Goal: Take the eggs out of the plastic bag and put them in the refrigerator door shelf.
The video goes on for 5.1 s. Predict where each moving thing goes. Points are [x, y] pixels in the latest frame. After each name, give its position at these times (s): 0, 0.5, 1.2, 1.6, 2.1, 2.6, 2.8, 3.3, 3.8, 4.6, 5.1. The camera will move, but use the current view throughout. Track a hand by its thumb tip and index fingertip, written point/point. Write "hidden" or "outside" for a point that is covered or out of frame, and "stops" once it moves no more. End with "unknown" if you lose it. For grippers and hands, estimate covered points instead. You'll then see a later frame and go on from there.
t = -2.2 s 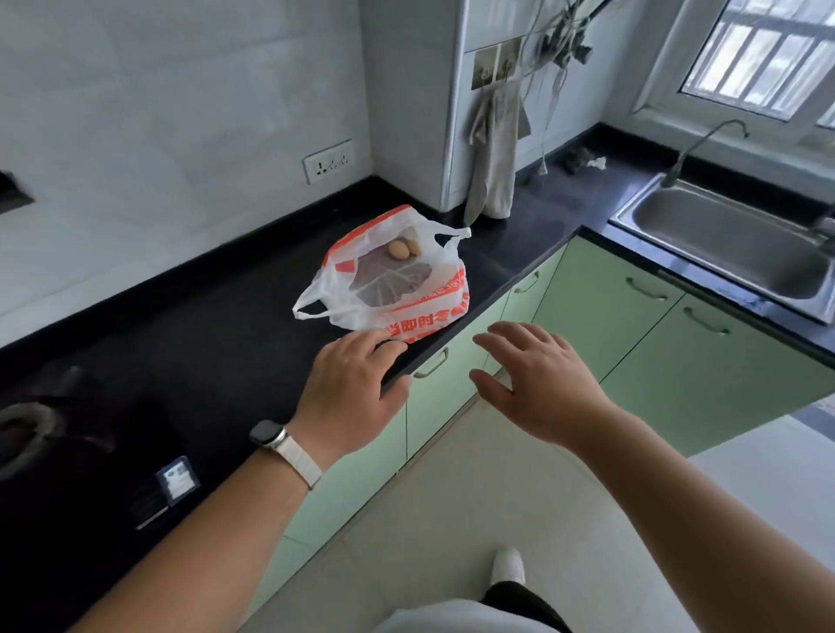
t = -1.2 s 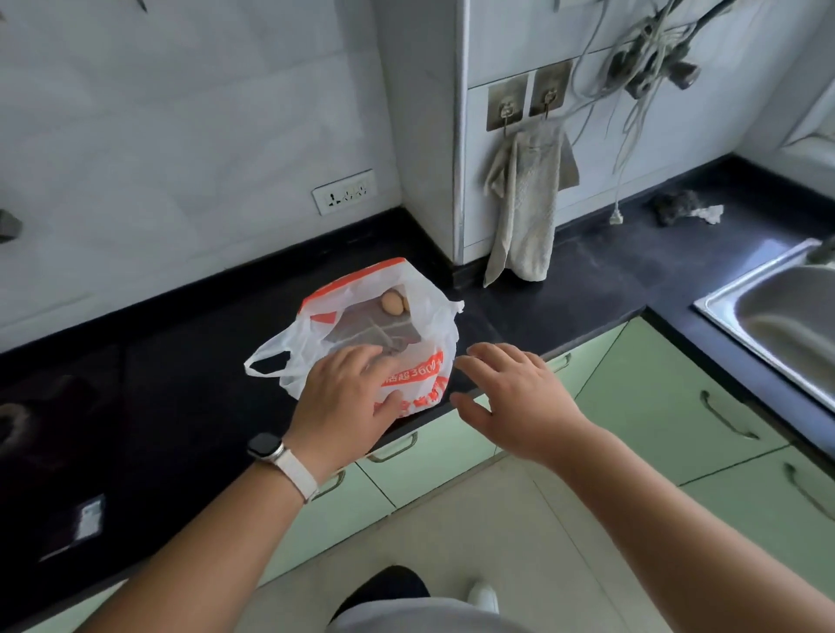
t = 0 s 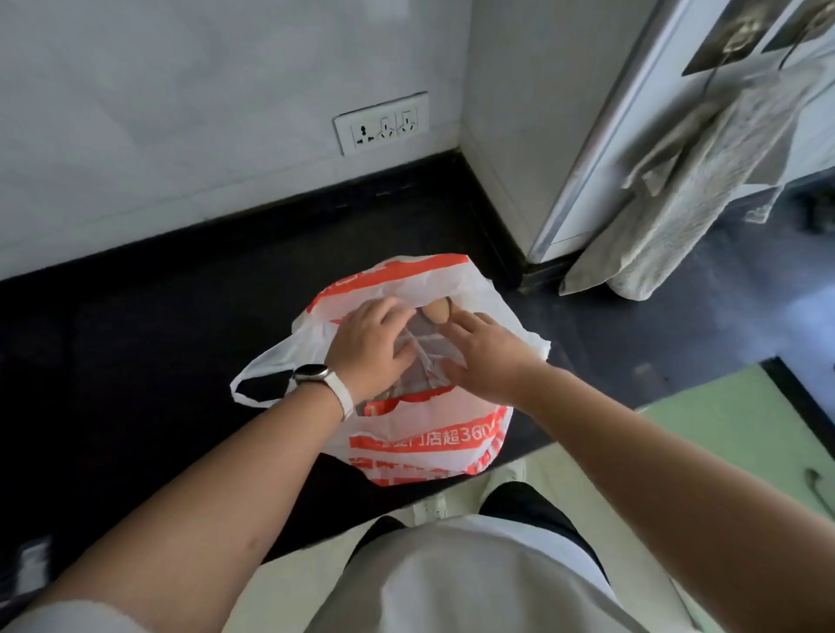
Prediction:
light brown egg: [436, 311] [436, 306] [426, 325] [423, 340] [412, 328] [432, 362] [421, 414] outside outside hidden hidden
light brown egg: [457, 308] [459, 304] [449, 322] [454, 336] [484, 325] [510, 313] [488, 332] [373, 483] outside hidden hidden
left hand: [413, 342]/[411, 312] [434, 323]/[435, 297] [438, 336]/[427, 318] [445, 350]/[428, 339] [442, 327]/[426, 318] [465, 345]/[445, 344] [456, 393]/[438, 398] [333, 586]/[307, 607] outside unknown
right hand: [438, 359]/[432, 324] [464, 331]/[459, 295] [446, 338]/[452, 308] [445, 352]/[451, 328] [464, 341]/[471, 333] [487, 334]/[489, 318] [469, 353]/[467, 341] [351, 533]/[352, 509] outside unknown

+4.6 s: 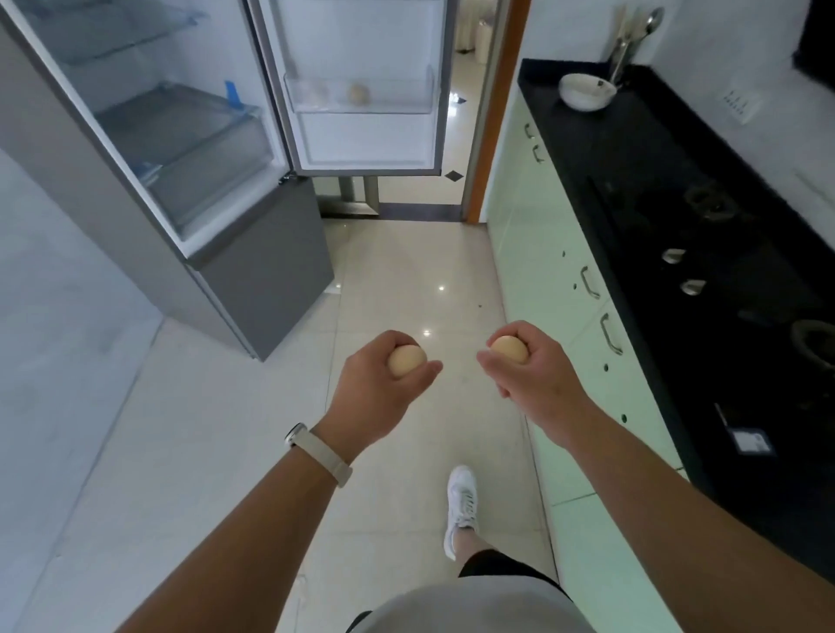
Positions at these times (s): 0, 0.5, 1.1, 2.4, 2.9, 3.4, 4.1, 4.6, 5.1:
light brown egg: [406, 360] [431, 232] [381, 174] [314, 85] [366, 60] [373, 67] [383, 93] stops
light brown egg: [509, 350] [504, 218] [440, 160] [369, 81] [408, 57] [403, 59] [397, 95] [396, 95] [403, 89]
left hand: [437, 362]/[418, 357] [457, 227]/[442, 225] [402, 167]/[390, 165] [329, 81]/[320, 76] [380, 55]/[371, 52] [380, 63]/[377, 59] [386, 90]/[383, 90] [385, 96]/[384, 91] [377, 75]/[378, 72]
right hand: [481, 355]/[491, 353] [483, 217]/[492, 218] [422, 158]/[428, 158] [352, 77]/[359, 79] [394, 52]/[399, 52] [399, 59]/[397, 52] [395, 94]/[398, 92] [395, 95]/[398, 92] [402, 73]/[402, 74]

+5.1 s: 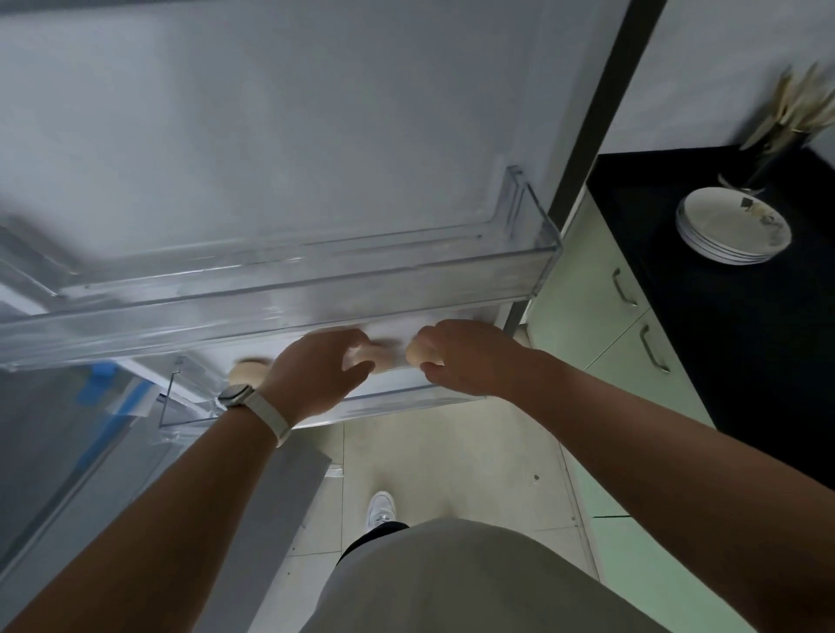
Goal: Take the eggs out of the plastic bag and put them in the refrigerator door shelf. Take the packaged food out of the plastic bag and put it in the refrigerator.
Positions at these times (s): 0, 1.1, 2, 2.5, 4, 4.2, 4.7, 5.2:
left hand: [368, 364]/[368, 341] [372, 420]/[382, 382] outside unknown
right hand: [423, 362]/[421, 342] [425, 443]/[447, 412] outside unknown

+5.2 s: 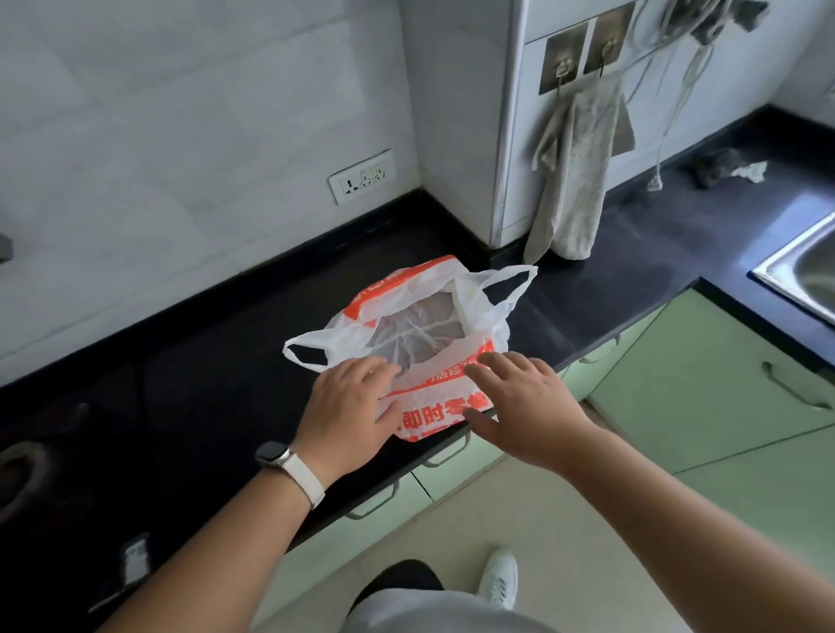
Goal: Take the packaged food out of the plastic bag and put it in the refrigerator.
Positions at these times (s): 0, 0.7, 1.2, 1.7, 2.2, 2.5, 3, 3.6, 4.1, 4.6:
red food packet: hidden hidden [446, 338] [434, 363] [417, 323] [414, 292] [427, 280] [369, 376] outside outside
left hand: [400, 402]/[394, 377] [403, 360]/[402, 344] [411, 364]/[414, 367] [414, 373]/[412, 382] [389, 321]/[389, 328] [380, 302]/[385, 307] [418, 292]/[415, 292] [355, 384]/[342, 384] outside outside
right hand: [464, 409]/[465, 370] [444, 385]/[442, 345] [453, 401]/[456, 371] [459, 400]/[459, 379] [452, 383]/[450, 359] [438, 324]/[441, 311] [433, 275]/[423, 273] [367, 367]/[353, 363] outside outside

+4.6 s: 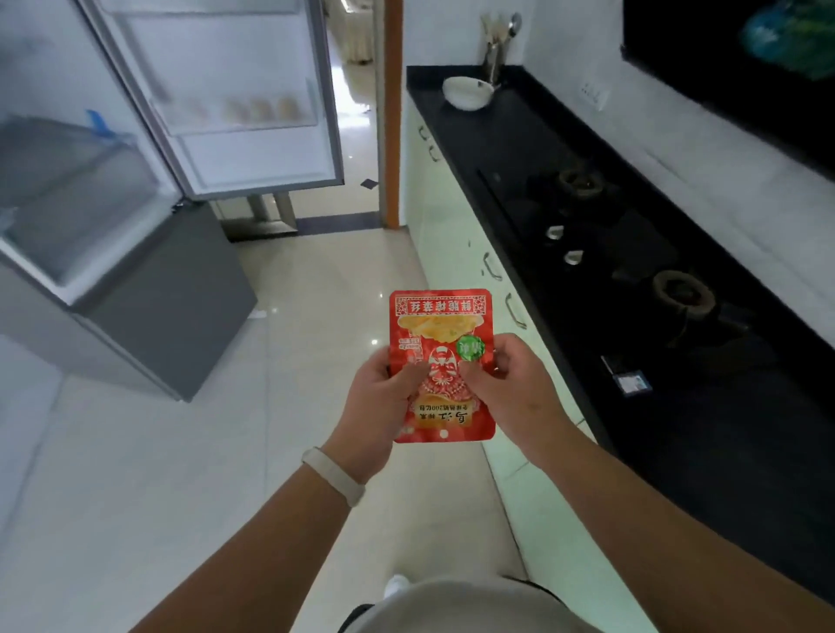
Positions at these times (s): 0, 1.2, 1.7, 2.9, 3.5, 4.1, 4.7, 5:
red food packet: [442, 365] [362, 177] [268, 166] [62, 136] [56, 104] [52, 148] [40, 161] [34, 161]
left hand: [428, 361]/[429, 351] [347, 179]/[344, 180] [255, 169]/[256, 172] [47, 137]/[49, 141] [41, 102]/[39, 110] [35, 151]/[34, 156] [31, 159]/[28, 162] [40, 166]/[28, 161]
right hand: [455, 356]/[470, 348] [366, 170]/[373, 164] [272, 158]/[280, 151] [62, 123]/[69, 120] [50, 86]/[55, 84] [44, 131]/[48, 128] [46, 156]/[43, 153] [45, 161]/[38, 158]

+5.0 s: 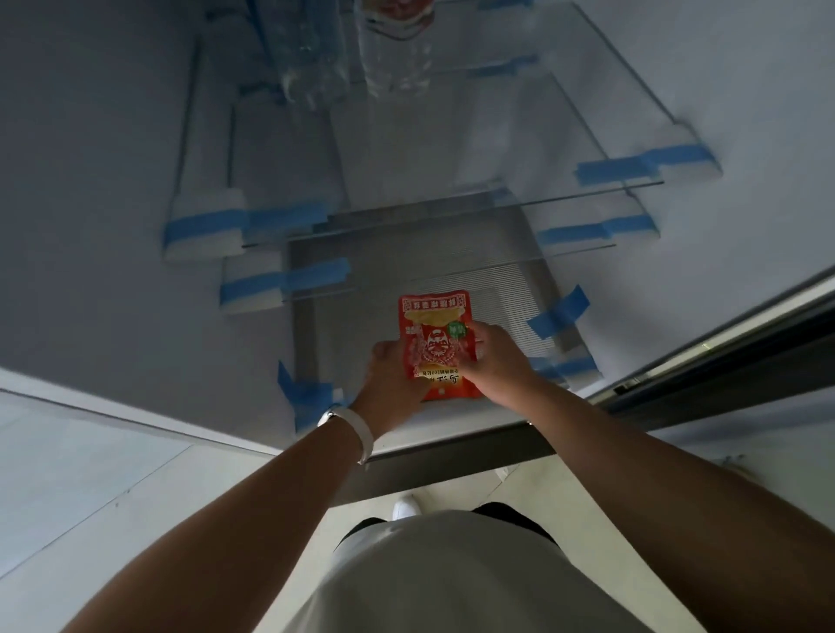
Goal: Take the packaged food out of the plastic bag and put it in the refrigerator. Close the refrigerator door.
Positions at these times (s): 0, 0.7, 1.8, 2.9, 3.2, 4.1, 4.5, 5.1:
red food packet: [438, 346] [434, 317] [433, 287] [433, 287] [433, 287] hidden hidden hidden
left hand: [431, 376]/[429, 350] [428, 358]/[423, 323] [445, 358]/[447, 320] outside outside outside outside outside
right hand: [446, 362]/[449, 337] [451, 353]/[452, 322] [475, 353]/[480, 323] outside outside unknown

